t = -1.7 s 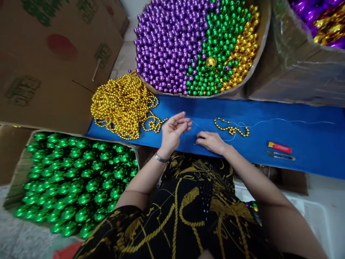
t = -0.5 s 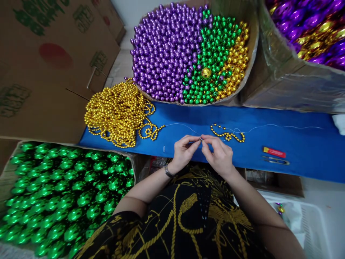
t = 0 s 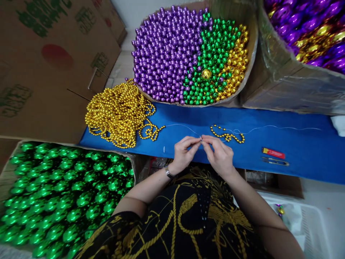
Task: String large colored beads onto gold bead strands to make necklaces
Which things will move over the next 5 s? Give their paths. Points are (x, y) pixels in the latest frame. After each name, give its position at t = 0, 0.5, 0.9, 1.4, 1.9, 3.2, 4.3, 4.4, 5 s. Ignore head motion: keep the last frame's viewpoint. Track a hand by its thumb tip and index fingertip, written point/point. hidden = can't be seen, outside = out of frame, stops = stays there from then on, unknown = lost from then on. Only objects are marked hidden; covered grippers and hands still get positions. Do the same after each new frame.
long beading needle: (200, 139) (200, 127) (200, 119) (210, 130) (219, 116) (208, 121) (268, 103) (274, 107) (258, 110)
small green bead: hidden hidden hidden hidden hidden (200, 109) (261, 124) (268, 127) (259, 131)
large gold bead: (206, 75) (206, 75) (206, 75) (206, 75) (206, 75) (206, 75) (206, 75) (206, 75) (209, 83)
left hand: (200, 144)/(202, 141) (194, 137)/(200, 135) (212, 140)/(213, 138) (214, 150)/(212, 152) (190, 95)/(191, 89) (201, 111)/(197, 102) (276, 60)/(275, 60) (295, 39)/(296, 39) (210, 79)/(213, 75)
right hand: (204, 143)/(202, 141) (281, 117)/(277, 119) (239, 128)/(234, 123) (211, 139)/(209, 141) (221, 133)/(217, 129) (218, 134)/(213, 129) (259, 128)/(268, 114) (265, 133)/(272, 119) (257, 137)/(262, 124)

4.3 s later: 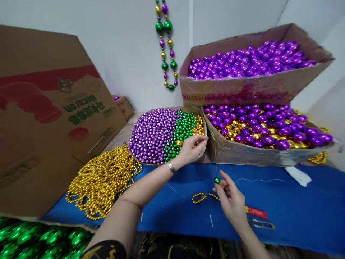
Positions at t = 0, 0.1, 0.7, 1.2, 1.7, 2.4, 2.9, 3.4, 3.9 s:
long beading needle: (216, 163) (221, 166) (212, 169) (190, 173) (189, 177) (188, 183) (192, 172) (196, 177) (197, 173)
small green bead: (217, 181) (222, 183) (217, 187) (200, 188) (196, 189) (193, 191) (196, 187) hidden hidden
large gold bead: (179, 144) (179, 144) (179, 150) (178, 157) (177, 165) (178, 174) (194, 181) (193, 184) (197, 187)
left hand: (206, 141)/(208, 140) (213, 131)/(215, 130) (181, 146)/(183, 143) (176, 154)/(180, 149) (177, 166)/(179, 155) (180, 178)/(180, 165) (175, 168)/(177, 161) (192, 177)/(194, 178) (191, 171)/(194, 165)
right hand: (217, 184)/(219, 171) (222, 188)/(222, 176) (219, 193)/(216, 181) (203, 194)/(197, 182) (199, 195)/(193, 184) (196, 196)/(191, 186) (197, 190)/(199, 178) (203, 189)/(198, 177) (199, 181)/(195, 180)

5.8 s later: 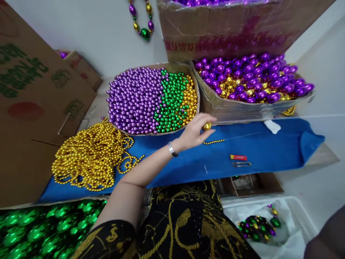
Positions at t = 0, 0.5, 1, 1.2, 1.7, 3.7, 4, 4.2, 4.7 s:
long beading needle: hidden hidden hidden hidden (186, 136) hidden hidden (164, 163) (169, 166)
large gold bead: (207, 126) (193, 148) (191, 153) stops
small purple bead: hidden hidden hidden hidden (169, 116) hidden hidden hidden (189, 165)
large green bead: hidden hidden hidden hidden hidden hidden hidden (86, 181) (148, 154)
left hand: (214, 132)/(217, 123) (195, 152)/(197, 146) (160, 109)/(162, 108) (161, 106)/(165, 108) (168, 114)/(169, 111) (65, 230)/(57, 228) (73, 212)/(55, 215) (70, 188)/(80, 178) (136, 152)/(149, 150)

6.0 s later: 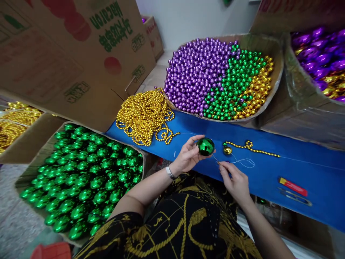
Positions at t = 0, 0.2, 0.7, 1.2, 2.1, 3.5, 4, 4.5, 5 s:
long beading needle: (215, 158) (216, 159) (218, 160) (219, 160) (219, 159) (226, 152) (218, 153) (221, 157) (222, 141)
small purple bead: (219, 165) (220, 165) (228, 164) (228, 163) hidden (230, 163) (229, 162) (230, 163) (231, 164)
large green bead: (206, 147) (207, 147) (209, 149) (211, 149) (211, 148) (209, 145) (199, 133) (210, 143) (227, 154)
left hand: (200, 148)/(203, 137) (202, 150)/(205, 137) (211, 154)/(211, 137) (211, 152)/(214, 139) (209, 148)/(214, 136) (207, 149)/(217, 140) (196, 126)/(202, 128) (208, 142)/(210, 132) (226, 133)/(227, 122)
right hand: (222, 168)/(218, 164) (223, 168)/(219, 164) (224, 169)/(221, 166) (225, 170)/(222, 167) (224, 168)/(221, 165) (243, 161)/(234, 156) (232, 172)/(230, 166) (227, 168)/(224, 164) (235, 166)/(232, 164)

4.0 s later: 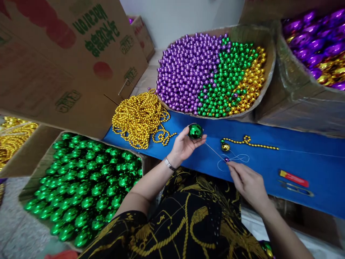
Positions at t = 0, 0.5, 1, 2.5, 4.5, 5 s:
long beading needle: (215, 151) (218, 155) (218, 139) (222, 136) hidden outside
large green bead: (195, 132) (207, 141) (225, 151) (230, 149) hidden (230, 137)
small gold bead: hidden hidden hidden (218, 128) (258, 163) (243, 151)
left hand: (190, 126)/(197, 127) (202, 142)/(204, 131) (219, 131)/(221, 119) (219, 128)/(223, 123) (250, 160)/(258, 143) (245, 156)/(241, 151)
right hand: (230, 169)/(227, 164) (225, 166)/(222, 162) (233, 163)/(230, 161) (239, 164)/(235, 160) unknown

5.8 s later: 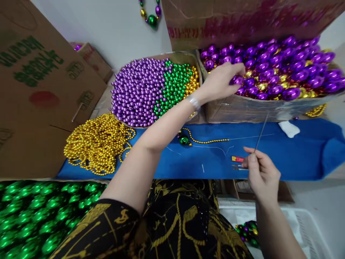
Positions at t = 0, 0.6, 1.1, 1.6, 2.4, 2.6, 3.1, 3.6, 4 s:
long beading needle: (261, 132) (200, 147) (200, 151) (198, 153) (198, 154) (197, 153) (197, 156) (196, 157) (198, 146)
large purple oval bead: (237, 81) (182, 134) (186, 142) (184, 145) (184, 146) (184, 146) (183, 148) (183, 148) (202, 152)
left hand: (236, 87)/(241, 80) (183, 136)/(185, 127) (190, 149)/(189, 136) (188, 152)/(187, 139) (188, 154)/(186, 140) (188, 156)/(187, 141) (186, 152)/(187, 141) (185, 151)/(187, 141) (170, 119)/(171, 115)
right hand: (248, 157)/(244, 149) (214, 165)/(210, 158) (210, 163)/(205, 158) (207, 164)/(202, 160) (205, 163)/(200, 161) (204, 163)/(200, 160) (204, 164)/(200, 162) (201, 165)/(198, 163) (207, 161)/(204, 159)

